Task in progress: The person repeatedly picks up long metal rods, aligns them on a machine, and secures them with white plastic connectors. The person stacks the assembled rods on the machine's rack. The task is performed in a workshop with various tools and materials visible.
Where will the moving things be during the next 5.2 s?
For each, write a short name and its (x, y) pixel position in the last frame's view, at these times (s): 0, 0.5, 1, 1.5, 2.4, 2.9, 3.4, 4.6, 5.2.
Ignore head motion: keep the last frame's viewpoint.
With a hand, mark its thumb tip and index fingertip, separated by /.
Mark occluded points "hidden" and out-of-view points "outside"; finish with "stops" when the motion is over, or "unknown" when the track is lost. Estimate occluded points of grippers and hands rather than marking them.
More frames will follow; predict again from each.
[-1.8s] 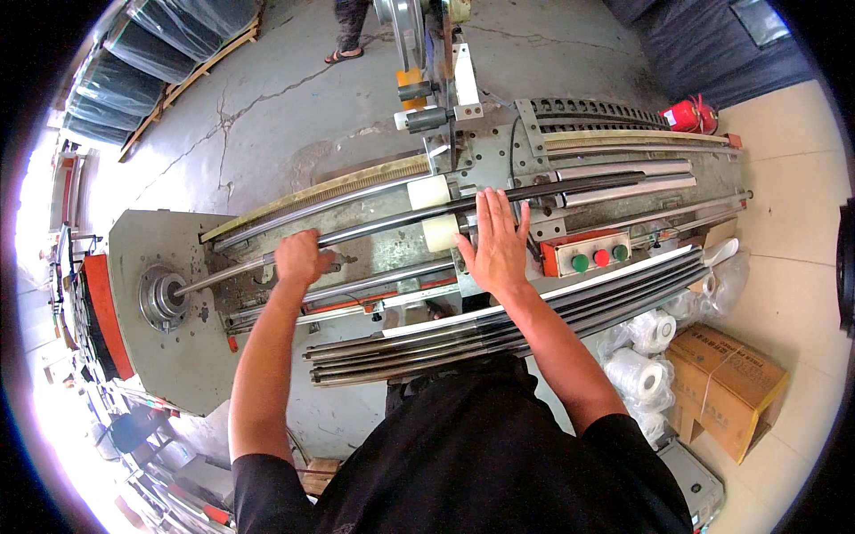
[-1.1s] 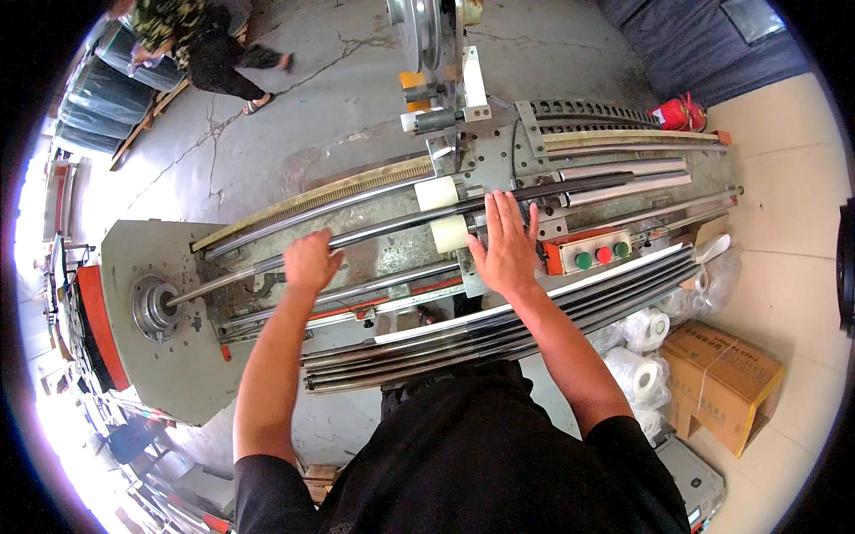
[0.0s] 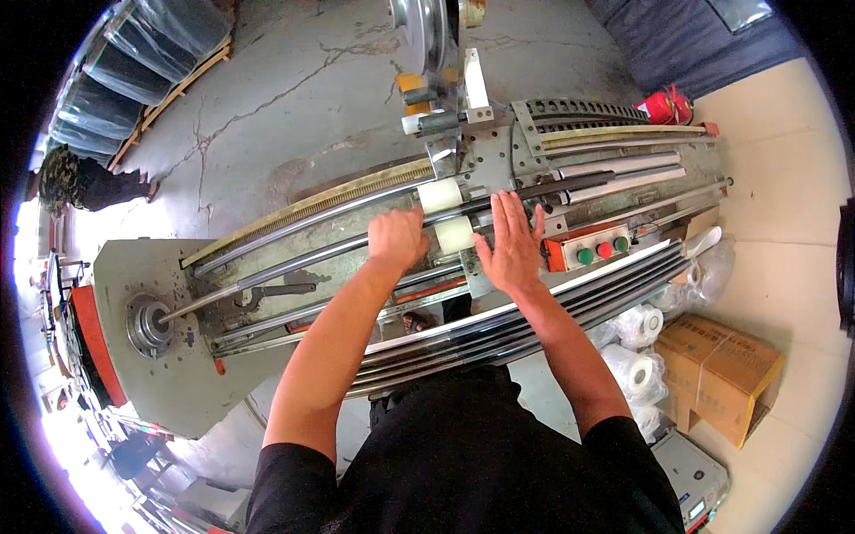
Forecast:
long metal rod with dark wrapping: (374, 238) (356, 243) (355, 242) (338, 249) (337, 247) (349, 244) (349, 246) (334, 248) (336, 249)
left hand: (425, 239)/(411, 225) (269, 286)/(256, 283) (347, 270)/(329, 259) (412, 242)/(402, 225) (288, 284)/(272, 278) (424, 237)/(411, 222) (298, 278)/(287, 272) (352, 257)/(338, 244) (349, 269)/(330, 247)

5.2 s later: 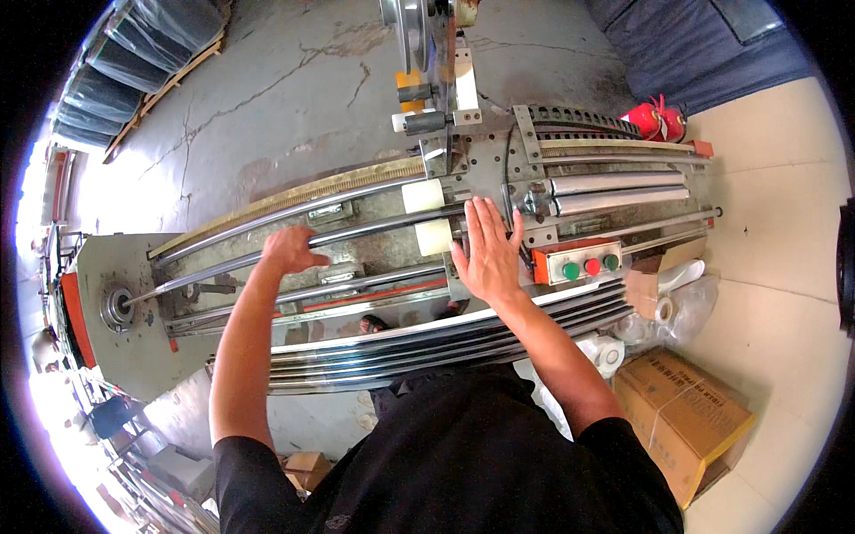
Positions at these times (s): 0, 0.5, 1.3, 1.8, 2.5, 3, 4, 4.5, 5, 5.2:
long metal rod with dark wrapping: (315, 242) (297, 248) (299, 250) (289, 250) (282, 248) (278, 249) (288, 247) stops
strip of clear tape: hidden hidden (435, 156) (438, 155) (461, 241) (465, 284) (491, 249) (492, 260) (493, 279) (492, 285)
left hand: (328, 263)/(312, 240) (376, 247)/(369, 226) (309, 266)/(301, 243) (409, 243)/(402, 219) (413, 241)/(408, 212) (414, 240)/(404, 201) (409, 236)/(392, 191) (409, 242)/(394, 192) (414, 230)/(399, 174) (418, 229)/(401, 174)
right hand: (456, 245)/(472, 204) (455, 218)/(473, 185) (417, 170)/(434, 184) (431, 158)/(438, 167) (469, 242)/(463, 246) (463, 293)/(456, 295) (501, 265)/(490, 246) (491, 265)/(493, 253) (496, 280)/(501, 279) (491, 283)/(499, 284)

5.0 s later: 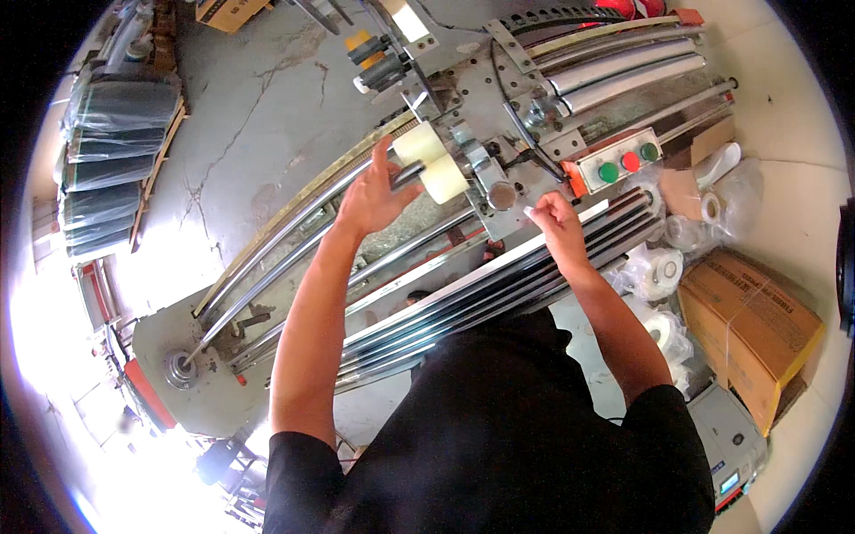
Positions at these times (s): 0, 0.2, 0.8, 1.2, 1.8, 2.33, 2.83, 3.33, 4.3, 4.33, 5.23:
strip of clear tape: (528, 212) (527, 219) (488, 238) (449, 204) (427, 185) (421, 176) (437, 171) (413, 160) (427, 164) (429, 166) (450, 213)
left hand: (419, 189)/(383, 138) (423, 186)/(386, 137) (425, 166)/(400, 137) (422, 169)/(403, 142) (418, 168)/(423, 179) (420, 170)/(426, 189) (410, 168)/(405, 172) (412, 174)/(407, 177) (415, 175)/(409, 177) (415, 177)/(410, 177) (428, 181)/(427, 182)
right hand: (530, 212)/(536, 210) (526, 218)/(535, 216) (488, 253)/(494, 231) (447, 215)/(461, 194) (430, 199)/(446, 178) (430, 183)/(441, 170) (446, 160)/(443, 175) (445, 138)/(430, 155) (441, 130)/(434, 151) (445, 135)/(439, 157) (445, 190)/(441, 195)

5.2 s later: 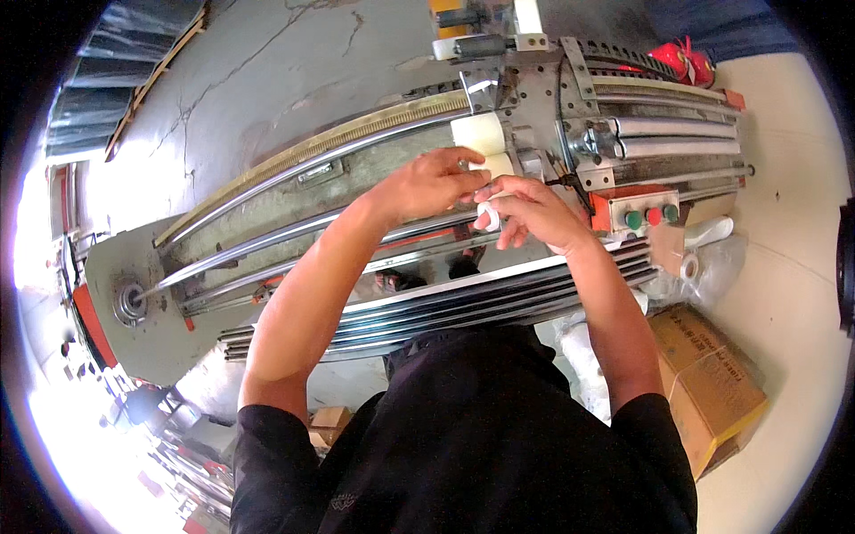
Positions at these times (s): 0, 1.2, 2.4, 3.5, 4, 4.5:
long metal rod with dark wrapping: (302, 228) (309, 220) (313, 220) (396, 317) (395, 317) (381, 322)
left hand: (479, 176)/(473, 176) (479, 176)/(461, 184) (183, 249)/(191, 259) (404, 306)/(407, 305) (395, 316)/(400, 319) (339, 335)/(339, 333)
right hand: (492, 191)/(481, 193) (538, 219)/(539, 202) (399, 185)/(408, 200) (652, 248)/(644, 249) (623, 246)/(621, 264) (578, 256)/(576, 265)

